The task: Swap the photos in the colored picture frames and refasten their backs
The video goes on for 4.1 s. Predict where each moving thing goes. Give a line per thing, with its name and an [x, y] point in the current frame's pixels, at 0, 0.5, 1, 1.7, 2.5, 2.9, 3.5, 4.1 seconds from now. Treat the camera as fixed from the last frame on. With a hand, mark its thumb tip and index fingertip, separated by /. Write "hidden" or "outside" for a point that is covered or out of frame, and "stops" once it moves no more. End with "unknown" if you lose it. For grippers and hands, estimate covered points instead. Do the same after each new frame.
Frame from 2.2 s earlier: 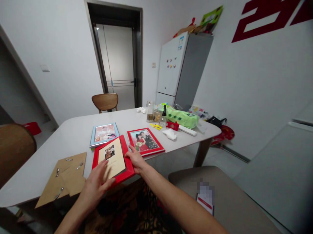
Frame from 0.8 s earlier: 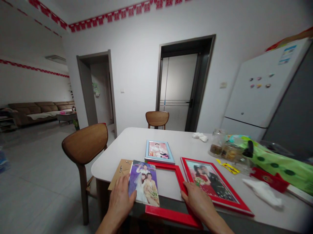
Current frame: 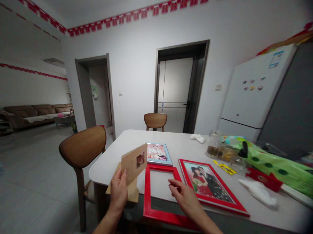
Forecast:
purple wedding photo with cream back: [134, 164] [150, 177] [164, 190] [164, 190] hidden hidden hidden hidden
brown backing board with stand: [125, 186] [125, 186] [125, 186] [126, 179] [164, 190] [164, 190] [164, 192] [162, 189]
left hand: [129, 170]/[131, 166] [156, 200]/[150, 182] [160, 226]/[164, 205] [117, 188]/[123, 179] [161, 207]/[163, 197] [167, 224]/[161, 198] [164, 226]/[158, 198] [163, 225]/[157, 196]

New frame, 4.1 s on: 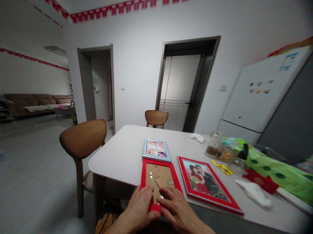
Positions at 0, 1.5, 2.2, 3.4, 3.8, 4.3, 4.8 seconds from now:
red picture frame: [160, 185] [161, 186] [161, 182] [203, 175] [205, 179] stops
light blue picture frame: [156, 149] [156, 149] [156, 149] [156, 149] [156, 151] [161, 165] [158, 184]
pink wedding photo with cream back: [156, 149] [156, 149] [156, 149] [156, 149] [156, 150] [163, 162] hidden
left hand: [159, 216]/[155, 190] [160, 223]/[154, 192] [160, 212]/[164, 191] [172, 183]/[168, 170] [151, 165]/[148, 164] [157, 166]/[155, 158] [174, 211]/[184, 202]
right hand: [163, 210]/[156, 205] [157, 166]/[158, 167] [180, 169]/[176, 168] [190, 165]/[188, 160] [157, 162]/[154, 160] [160, 174]/[159, 166] [173, 187]/[172, 176]

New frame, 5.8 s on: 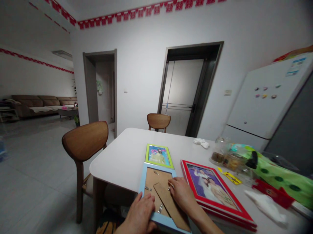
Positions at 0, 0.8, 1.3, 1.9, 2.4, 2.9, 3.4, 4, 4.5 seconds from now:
light blue picture frame: [163, 194] [162, 192] [162, 193] [162, 192] [168, 200] [162, 193] [165, 192] [165, 188] [164, 195]
pink wedding photo with cream back: hidden hidden hidden hidden hidden [162, 193] [164, 192] [147, 182] [139, 186]
brown backing board with stand: [163, 194] [160, 191] [160, 191] [161, 191] [161, 186] [128, 180] [123, 180] stops
left hand: [155, 229]/[157, 211] [155, 227]/[158, 209] [156, 228]/[157, 200] [154, 230]/[157, 208] [152, 197]/[150, 180] [121, 179]/[121, 172] [152, 210]/[152, 187] [147, 184]/[150, 169] [127, 194]/[126, 183]
right hand: [170, 184]/[167, 184] [148, 187]/[148, 184] [158, 198]/[152, 191] [165, 201]/[160, 191] [164, 187]/[160, 178] [178, 200]/[177, 188] [181, 192]/[182, 179] [177, 188]/[181, 174] [180, 198]/[181, 189]

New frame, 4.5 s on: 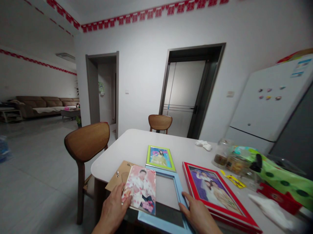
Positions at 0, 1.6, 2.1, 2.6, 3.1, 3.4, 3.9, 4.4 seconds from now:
pink wedding photo with cream back: [140, 189] [165, 197] [166, 196] [164, 196] [163, 195] [163, 196] [161, 195] [160, 193]
left hand: [128, 196]/[127, 185] [156, 223]/[154, 195] outside/[158, 200] outside/[160, 203] outside/[159, 204] outside/[161, 207] outside/[159, 211] [144, 222]/[152, 194]
right hand: [182, 201]/[182, 192] [178, 188]/[175, 178] [177, 187]/[173, 179] [170, 188]/[171, 184] [169, 195]/[168, 188] [169, 196]/[168, 186] [168, 215]/[164, 194] [167, 207]/[164, 191]

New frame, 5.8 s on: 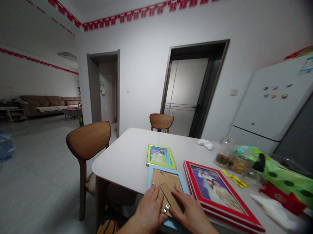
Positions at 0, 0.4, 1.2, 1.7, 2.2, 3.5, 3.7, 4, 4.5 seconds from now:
left hand: [168, 219]/[163, 193] outside/[166, 200] [158, 221]/[159, 209] [155, 220]/[158, 206] [156, 219]/[159, 207] [153, 218]/[156, 208] [153, 217]/[156, 208] [153, 218]/[156, 210] [156, 230]/[158, 215]
right hand: [172, 207]/[171, 191] [176, 205]/[170, 190] [169, 206]/[164, 204] [170, 212]/[160, 210] [169, 227]/[161, 214] [164, 185]/[159, 184] [173, 185]/[170, 190] [174, 187]/[173, 193] [160, 171]/[162, 176]

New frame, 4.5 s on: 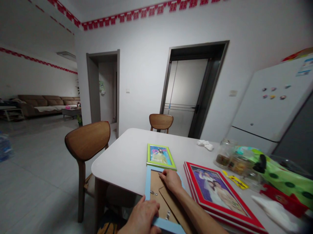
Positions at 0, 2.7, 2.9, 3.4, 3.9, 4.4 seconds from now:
light blue picture frame: [167, 198] outside [250, 194] [225, 187] [210, 174] [199, 166]
pink wedding photo with cream back: hidden outside [249, 192] [225, 186] [210, 173] [198, 165]
left hand: outside/[160, 218] outside/[245, 218] [225, 217]/[216, 183] [205, 203]/[200, 180] [195, 195]/[194, 175] [159, 175]/[158, 169]
right hand: [161, 173]/[162, 177] outside [263, 195]/[252, 186] [241, 186]/[237, 183] [227, 187]/[230, 184] [222, 178]/[224, 177]

